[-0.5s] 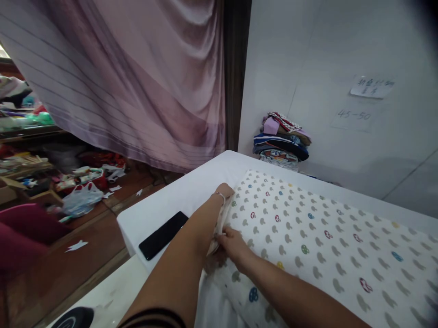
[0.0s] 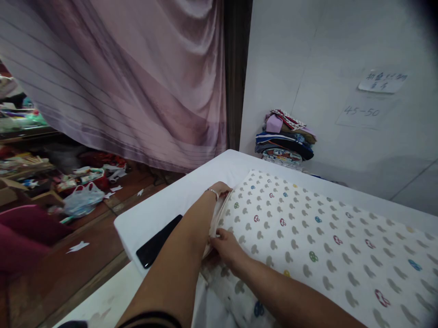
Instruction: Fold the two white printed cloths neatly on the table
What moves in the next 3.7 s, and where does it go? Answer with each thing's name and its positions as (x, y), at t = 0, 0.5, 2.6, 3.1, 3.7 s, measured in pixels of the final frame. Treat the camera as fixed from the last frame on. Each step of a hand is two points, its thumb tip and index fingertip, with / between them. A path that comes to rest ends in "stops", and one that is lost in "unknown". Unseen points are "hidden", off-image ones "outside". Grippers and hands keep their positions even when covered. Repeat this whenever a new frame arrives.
white mushroom-print cloth: (315, 246) (312, 245) outside outside outside
left hand: (234, 188)/(230, 192) (235, 189)/(231, 194) (339, 179)/(344, 180) outside outside
right hand: (208, 241)/(206, 238) (204, 242)/(204, 238) outside/(418, 314) unknown

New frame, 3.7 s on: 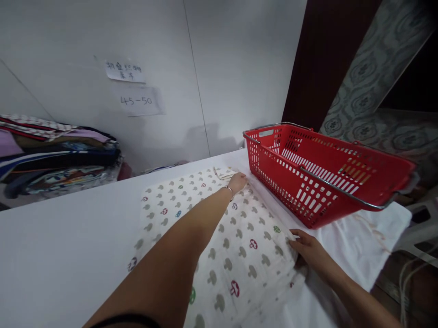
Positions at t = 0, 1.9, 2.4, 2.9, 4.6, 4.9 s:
white mushroom-print cloth: (222, 232) (198, 245) (195, 257) (201, 245) (202, 240) (205, 247)
left hand: (247, 179)/(247, 178) outside/(217, 326) outside outside (259, 323)/(269, 312) outside
right hand: (287, 241)/(284, 237) (296, 248)/(292, 245) unknown

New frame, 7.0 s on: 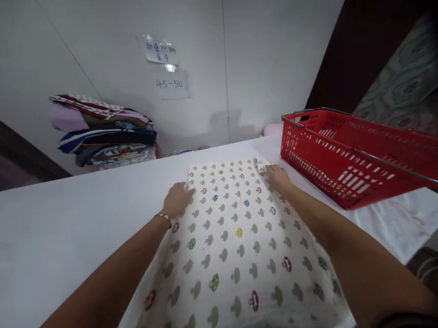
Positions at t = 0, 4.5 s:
white mushroom-print cloth: (233, 232) (221, 221)
right hand: (271, 175)/(266, 168) (252, 165)/(253, 170)

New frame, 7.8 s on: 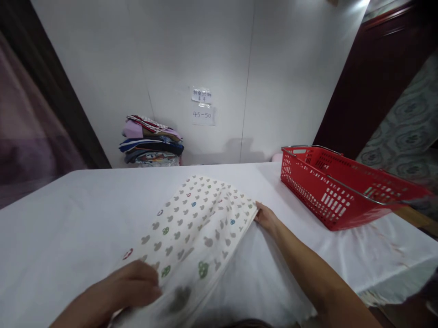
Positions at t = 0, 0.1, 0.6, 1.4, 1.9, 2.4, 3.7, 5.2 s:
white mushroom-print cloth: (195, 232) (192, 228) (166, 198) (200, 194) (203, 207) (205, 212) (204, 209) (204, 207)

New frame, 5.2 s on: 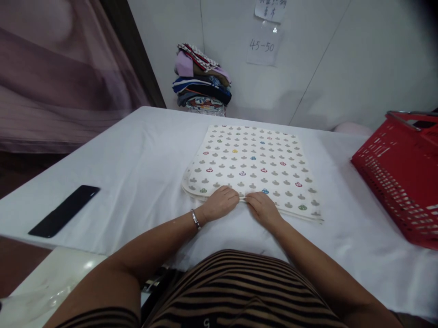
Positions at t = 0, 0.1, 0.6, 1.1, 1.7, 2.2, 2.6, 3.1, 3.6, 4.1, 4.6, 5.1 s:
left hand: (238, 201)/(236, 203) (237, 201)/(236, 203) (240, 200)/(241, 200) (240, 198)/(242, 198) (242, 197)/(247, 195) (262, 200)/(264, 204) (266, 199)/(266, 202) (271, 203)/(269, 206) (270, 204)/(271, 208) (270, 205)/(273, 207) (273, 208)/(273, 207) (275, 205)/(273, 205)
right hand: (249, 203)/(243, 201) (251, 202)/(244, 200) (250, 201)/(244, 199) (301, 211)/(294, 206) (319, 216)/(311, 209) (311, 212)/(304, 210) (307, 210)/(301, 208) (308, 214)/(302, 212) (310, 213)/(303, 212) (308, 215)/(300, 213) (310, 218)/(302, 213) (313, 218)/(305, 213)

